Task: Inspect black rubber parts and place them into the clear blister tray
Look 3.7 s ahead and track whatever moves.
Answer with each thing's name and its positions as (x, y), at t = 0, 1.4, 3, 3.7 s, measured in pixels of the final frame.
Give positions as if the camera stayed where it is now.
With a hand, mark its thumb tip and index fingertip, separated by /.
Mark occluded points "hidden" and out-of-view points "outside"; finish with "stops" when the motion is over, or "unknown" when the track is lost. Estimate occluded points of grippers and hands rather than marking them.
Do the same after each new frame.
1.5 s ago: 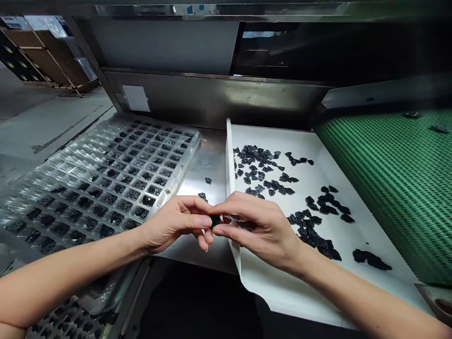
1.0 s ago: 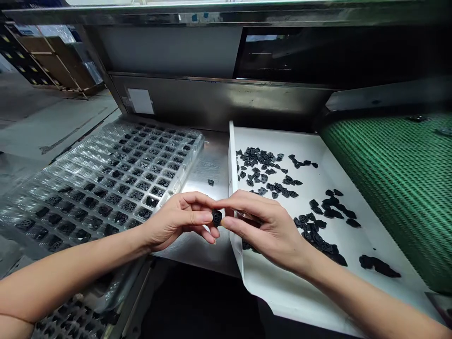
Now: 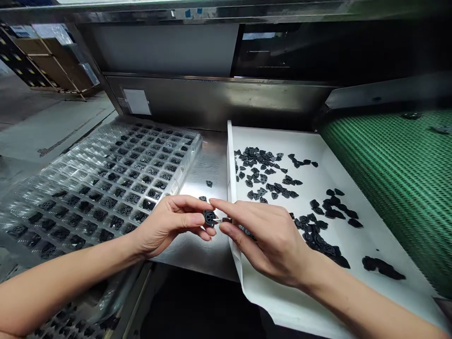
slim metal trimming knife: (234, 224) (227, 219) (239, 226) hidden
left hand: (209, 218)/(214, 208) (208, 219)/(213, 213) (108, 151)/(105, 151) (94, 156)/(98, 153)

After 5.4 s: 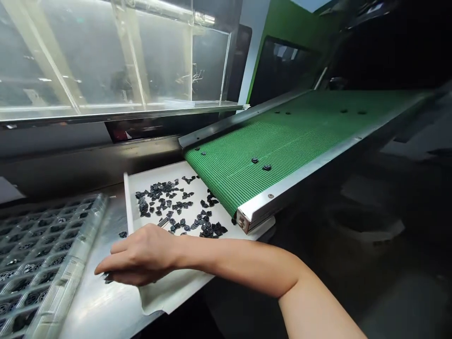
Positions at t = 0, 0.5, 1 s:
slim metal trimming knife: hidden (206, 253) (340, 305)
right hand: (110, 277)/(98, 270) (181, 257)/(153, 245) (313, 282)/(299, 272)

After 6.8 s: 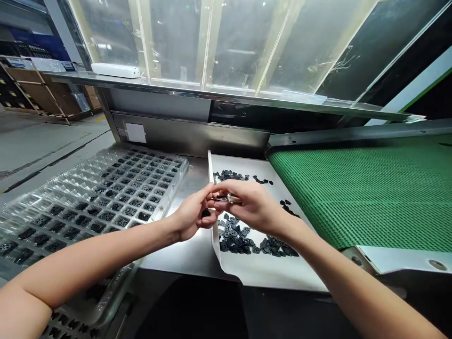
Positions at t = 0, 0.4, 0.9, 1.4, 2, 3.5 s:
black rubber part: hidden (225, 198) (223, 197) (212, 198) (214, 200) (212, 203)
left hand: (220, 182)/(219, 199) (223, 197)/(220, 203) (226, 195)/(226, 200) (212, 195)/(219, 195) (213, 197)/(219, 195) (212, 200)/(217, 197)
right hand: (219, 201)/(210, 194) (225, 201)/(219, 187) (227, 204)/(220, 186) (229, 198)/(218, 189) (224, 204)/(217, 187) (226, 204)/(217, 192)

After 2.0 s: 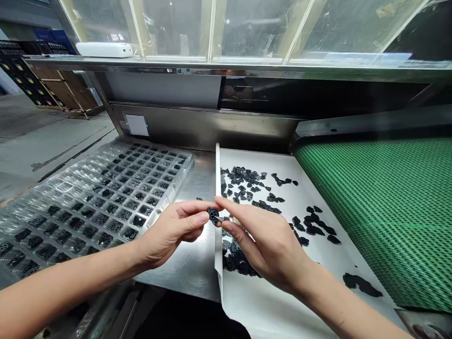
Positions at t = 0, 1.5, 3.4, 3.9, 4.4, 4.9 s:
slim metal trimming knife: (227, 219) (227, 220) hidden hidden (236, 230) (234, 235)
black rubber part: hidden hidden hidden hidden (138, 190) (208, 226)
left hand: (212, 212)/(223, 207) (211, 215)/(219, 209) (90, 170)/(90, 169) (99, 171)/(97, 170) (131, 153)/(157, 172) (204, 181)/(230, 199)

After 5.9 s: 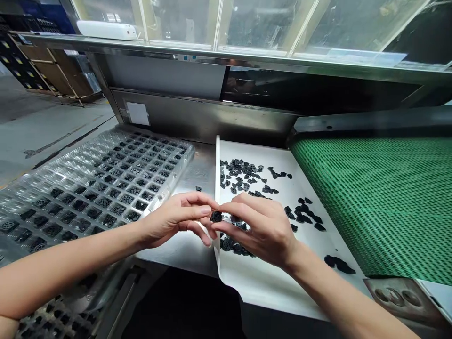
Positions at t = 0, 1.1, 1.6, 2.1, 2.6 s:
slim metal trimming knife: (237, 221) (230, 215) (229, 215) (232, 218) (231, 212)
black rubber part: (216, 217) (207, 210) stops
left hand: (213, 210)/(220, 212) (207, 210)/(211, 204) (208, 209)/(211, 207) stops
right hand: (214, 225)/(218, 211) (222, 213)/(211, 195) (222, 215)/(210, 199) (221, 215)/(209, 198) (221, 211)/(211, 198)

